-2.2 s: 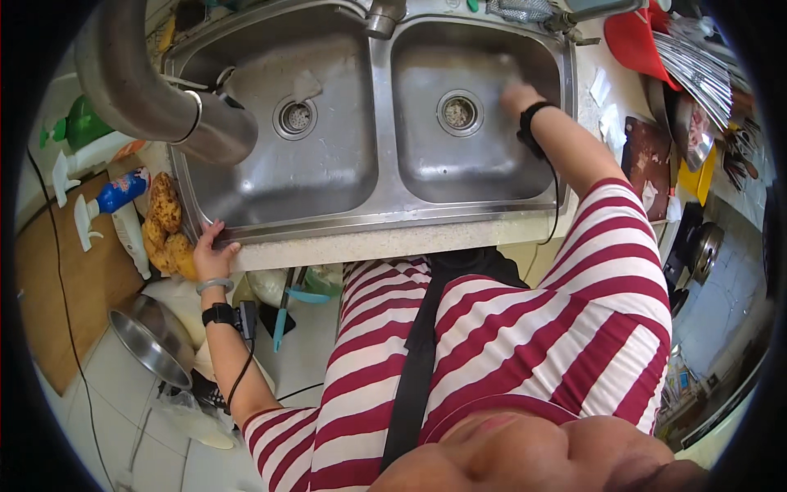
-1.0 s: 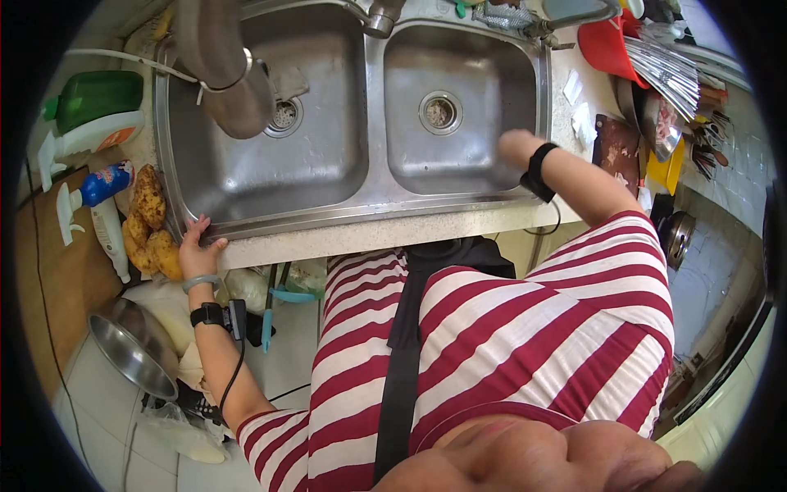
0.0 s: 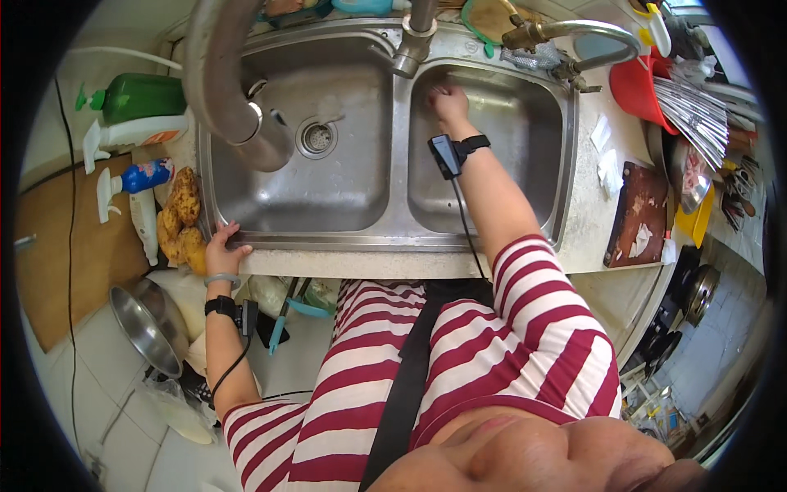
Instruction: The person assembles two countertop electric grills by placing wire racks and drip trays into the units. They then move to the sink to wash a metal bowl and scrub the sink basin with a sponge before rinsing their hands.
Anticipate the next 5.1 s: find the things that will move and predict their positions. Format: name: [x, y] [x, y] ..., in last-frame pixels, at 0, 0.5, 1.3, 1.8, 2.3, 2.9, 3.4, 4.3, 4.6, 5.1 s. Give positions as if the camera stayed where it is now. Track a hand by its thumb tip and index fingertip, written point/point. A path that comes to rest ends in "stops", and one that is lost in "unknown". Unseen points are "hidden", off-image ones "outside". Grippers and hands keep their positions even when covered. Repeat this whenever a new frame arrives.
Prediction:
small gray scrubbing wad: [439, 89] [381, 119] hidden hidden hidden hidden hidden hidden hidden hidden
yellow soap bar: hidden hidden hidden hidden [150, 114] [207, 29] [204, 34] [196, 45] [231, 156] [222, 127]
left hand: [247, 254]/[238, 229] [242, 266]/[229, 244] [269, 427]/[252, 421] [266, 411]/[245, 396] [256, 273]/[226, 227] [209, 41]/[208, 29] [212, 25]/[208, 18] [209, 40]/[201, 29] [268, 167]/[259, 136] [234, 104]/[217, 85]
right hand: [434, 89]/[434, 85] [393, 122]/[384, 113] [300, 392]/[282, 393] [321, 289]/[316, 304] [464, 207]/[460, 178] [527, 225]/[527, 214] [525, 221]/[529, 210] [406, 129]/[406, 101] [345, 76]/[356, 40] [336, 77]/[346, 52]

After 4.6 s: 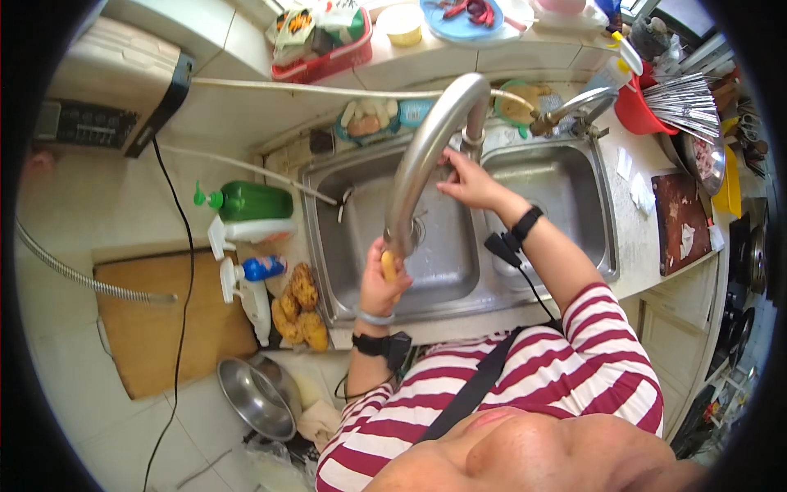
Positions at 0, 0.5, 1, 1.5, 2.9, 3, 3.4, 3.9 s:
yellow soap bar: [389, 264] [362, 239] [387, 248] [408, 255] [299, 153] stops
metal faucet lever: [453, 166] [442, 153] [453, 153] stops
left hand: [406, 267]/[391, 245] [367, 222]/[344, 205] [369, 213]/[382, 206] [375, 222]/[390, 208] [377, 226]/[387, 216] [386, 213]/[398, 208] [348, 213]/[380, 184] [414, 196]/[408, 184]
right hand: [441, 188]/[440, 156] [431, 188]/[433, 166] [369, 211]/[363, 205] [375, 211]/[364, 203] [371, 226]/[363, 214] [371, 222]/[367, 205] [385, 217]/[371, 203] [405, 190]/[389, 191]

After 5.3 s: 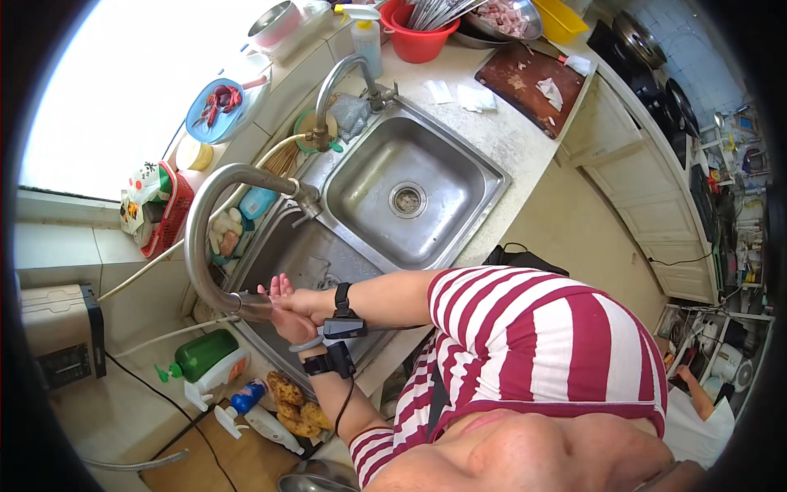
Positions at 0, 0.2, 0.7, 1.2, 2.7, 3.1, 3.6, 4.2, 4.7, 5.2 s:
folded white tissue: [438, 91] [438, 91] [438, 91] [438, 91] [438, 91] [438, 91] [438, 91] [406, 115] [382, 187] [384, 292]
left hand: [265, 307]/[262, 285] [277, 301]/[266, 282] [296, 300]/[282, 287] [276, 320]/[289, 298] [280, 333]/[281, 314] [292, 333]/[297, 317] [320, 351]/[301, 347] [335, 407]/[323, 403] [351, 369]/[337, 357] [358, 266]/[364, 269]
right hand: [277, 307]/[272, 302] [277, 310]/[273, 306] [275, 303]/[275, 301] [268, 327]/[267, 323] [284, 338]/[284, 345] [307, 319]/[297, 319] [290, 283]/[296, 280] [406, 126]/[404, 118] [399, 184]/[390, 183] [372, 267]/[380, 274]

